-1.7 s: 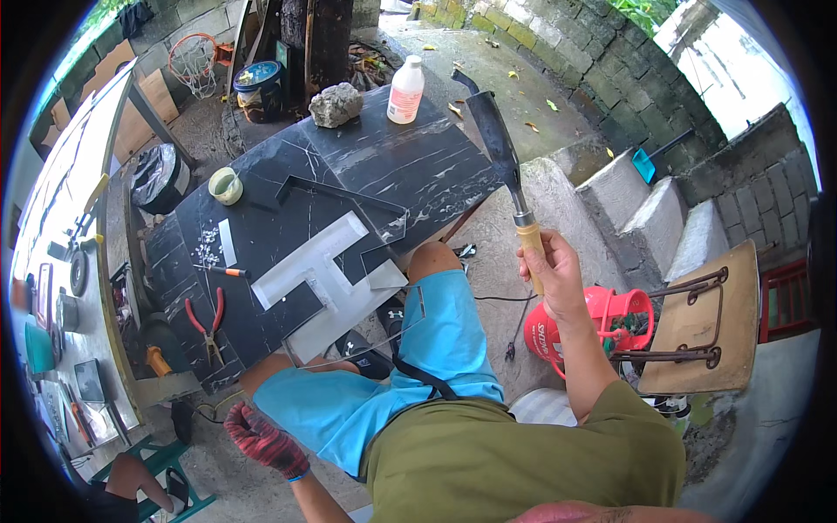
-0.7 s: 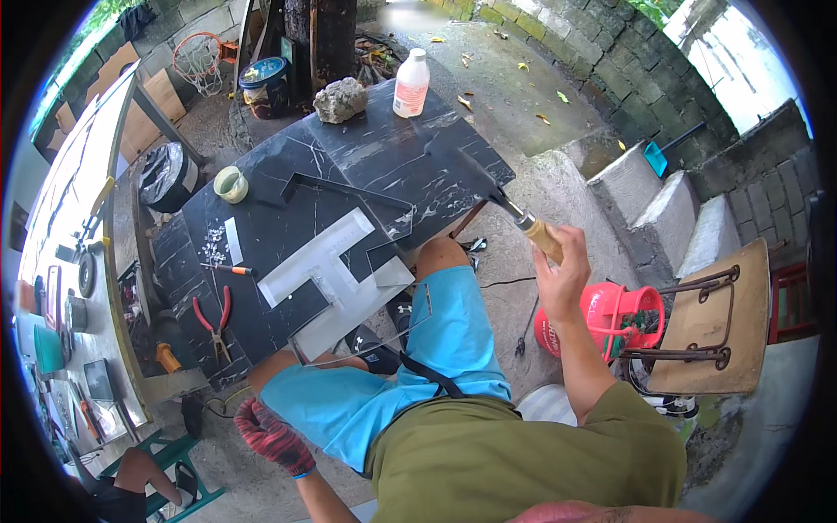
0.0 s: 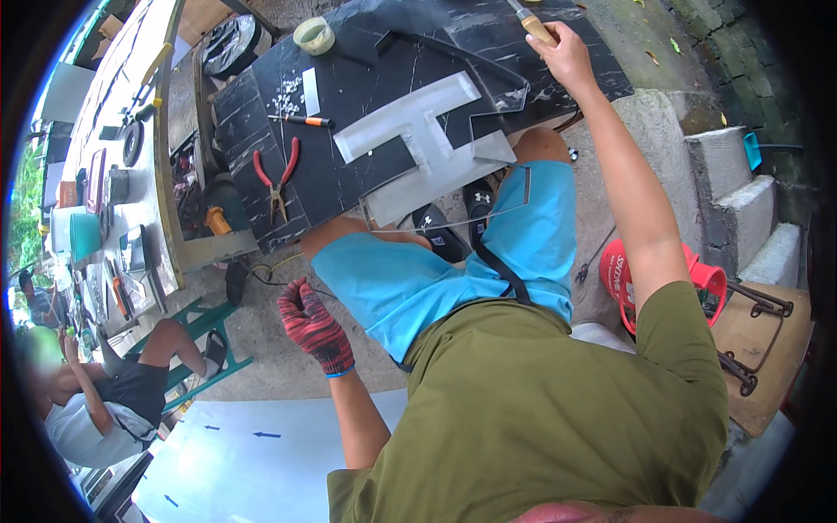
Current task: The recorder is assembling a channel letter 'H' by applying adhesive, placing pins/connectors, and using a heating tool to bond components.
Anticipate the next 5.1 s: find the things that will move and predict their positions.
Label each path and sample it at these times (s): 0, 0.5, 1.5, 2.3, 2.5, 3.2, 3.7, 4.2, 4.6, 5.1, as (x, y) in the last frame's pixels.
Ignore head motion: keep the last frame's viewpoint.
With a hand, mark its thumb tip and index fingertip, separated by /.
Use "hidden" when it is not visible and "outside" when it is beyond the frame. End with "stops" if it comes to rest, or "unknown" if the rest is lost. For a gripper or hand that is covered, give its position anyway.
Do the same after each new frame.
left hand: (303, 288)/(302, 282) (342, 244)/(331, 234) (389, 193)/(373, 175) (358, 214)/(349, 199) (366, 212)/(358, 194) (355, 207)/(355, 190) (369, 202)/(365, 190) (368, 201)/(362, 191) (378, 128)/(367, 109) (406, 112)/(386, 101)
right hand: (526, 37)/(540, 32) (527, 40)/(540, 30) (574, 48)/(578, 34) (569, 95)/(570, 74) (557, 111)/(556, 91) (526, 160)/(524, 147) (521, 170)/(521, 158) (515, 189)/(516, 178) (474, 234)/(468, 215) (482, 195)/(465, 183)

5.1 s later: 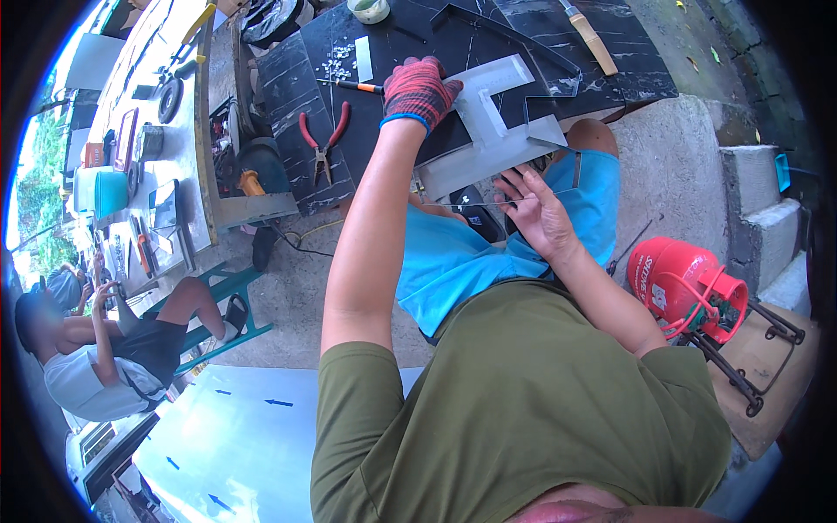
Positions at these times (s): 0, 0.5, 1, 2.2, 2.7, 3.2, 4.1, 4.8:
metal channel letter H with side strip: (480, 120) (483, 128) (493, 146) (505, 160) (507, 159) (465, 111) (458, 102) (458, 104)
left hand: (458, 87)/(438, 75) (464, 92)/(438, 84) (461, 57)/(441, 27) (464, 104)/(452, 98) (461, 134)/(446, 125) (416, 143)/(394, 134) (404, 141)/(391, 136) (395, 159)/(372, 145)
right hand: (530, 176)/(513, 162) (531, 181)/(518, 166) (545, 195)/(526, 174) (562, 205)/(540, 186) (574, 193)/(549, 179) (537, 87)/(514, 97) (526, 71)/(523, 67) (540, 66)/(538, 44)

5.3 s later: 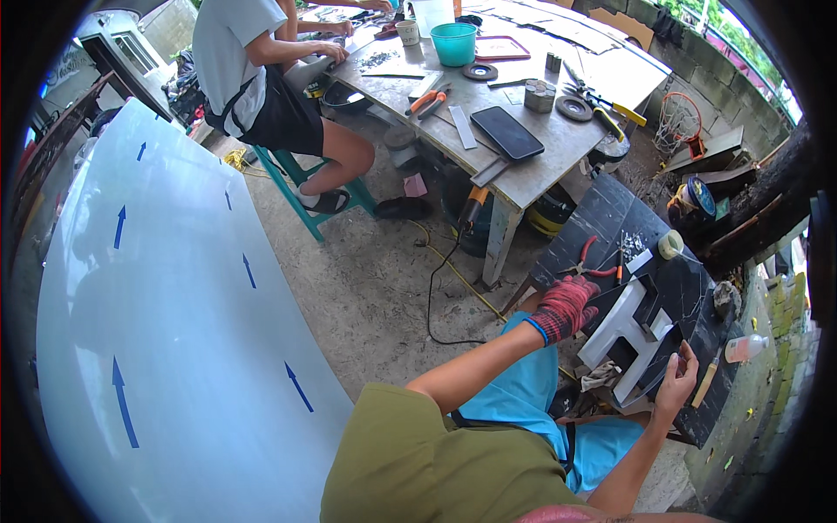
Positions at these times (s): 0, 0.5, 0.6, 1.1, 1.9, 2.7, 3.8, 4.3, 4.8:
left hand: (592, 311)/(595, 290) (564, 350)/(543, 357) (576, 375)/(539, 411) (572, 323)/(553, 320) (541, 372)/(543, 361) (537, 369)/(539, 360) (535, 367)/(537, 358) (536, 367)/(538, 359) (529, 367)/(533, 362)
right hand: (676, 355)/(686, 342) (655, 349)/(662, 333) (651, 348)/(658, 333) (633, 360)/(638, 346) (576, 384)/(581, 368) (580, 389)/(584, 374) (583, 393)/(587, 379) (581, 393)/(586, 379) (565, 399)/(572, 384)

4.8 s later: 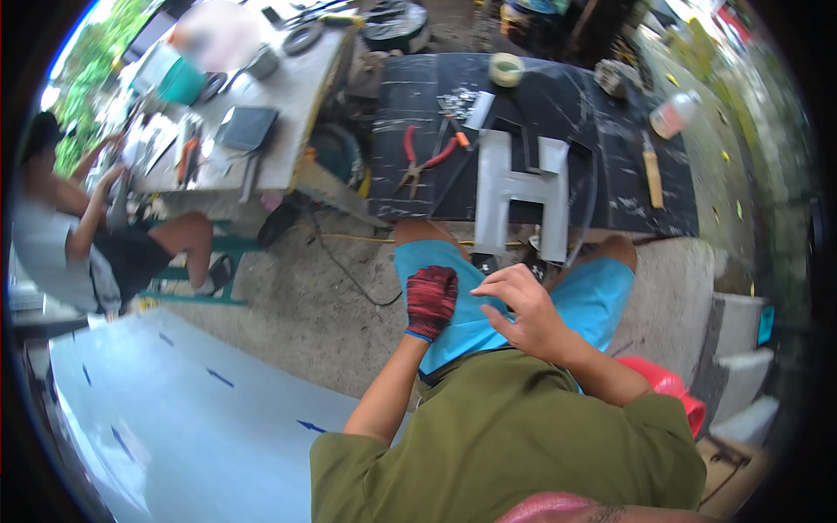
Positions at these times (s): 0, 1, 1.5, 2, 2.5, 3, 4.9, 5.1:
right hand: (487, 311)/(480, 294) (475, 89)/(471, 88) (485, 102)/(470, 102) (480, 108)/(477, 104) (481, 108)/(480, 101) (480, 108)/(474, 101) (325, 104)/(327, 96) (241, 141)/(239, 133)

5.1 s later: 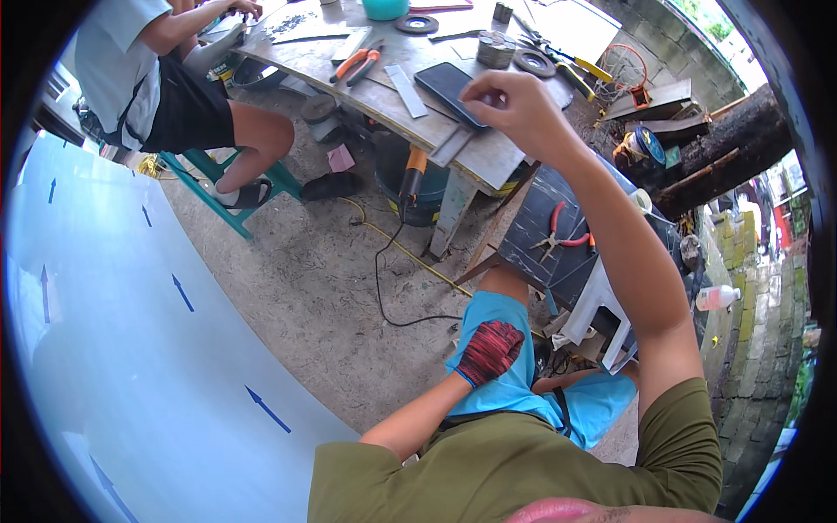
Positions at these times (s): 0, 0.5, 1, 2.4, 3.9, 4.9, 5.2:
right hand: (471, 108)/(468, 98) (383, 91)/(376, 89) (407, 92)/(389, 93) (409, 95)/(387, 93) (461, 129)/(437, 123) (505, 241)/(496, 234) (422, 127)/(417, 120)

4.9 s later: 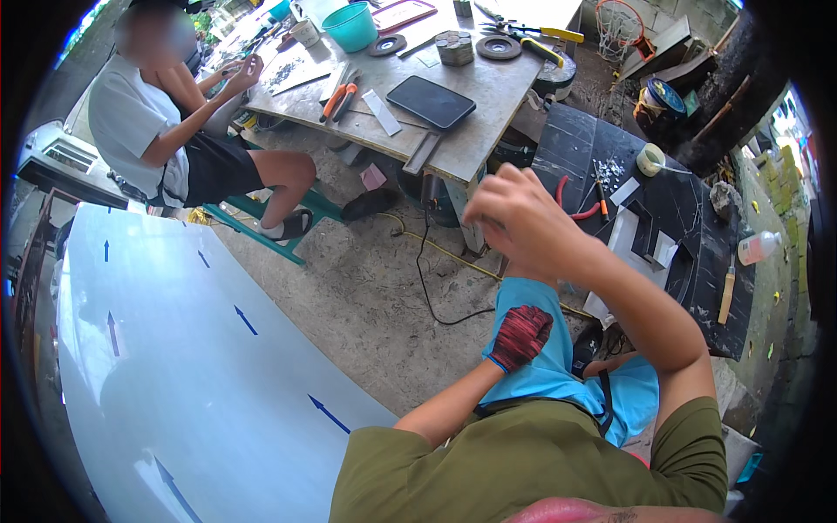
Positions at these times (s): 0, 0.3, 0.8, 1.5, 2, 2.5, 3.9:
right hand: (486, 228)/(474, 223) (400, 141)/(395, 136) (366, 122)/(369, 114) (316, 106)/(321, 100) (317, 77)/(319, 72) (432, 244)/(405, 242) (544, 380)/(523, 373)

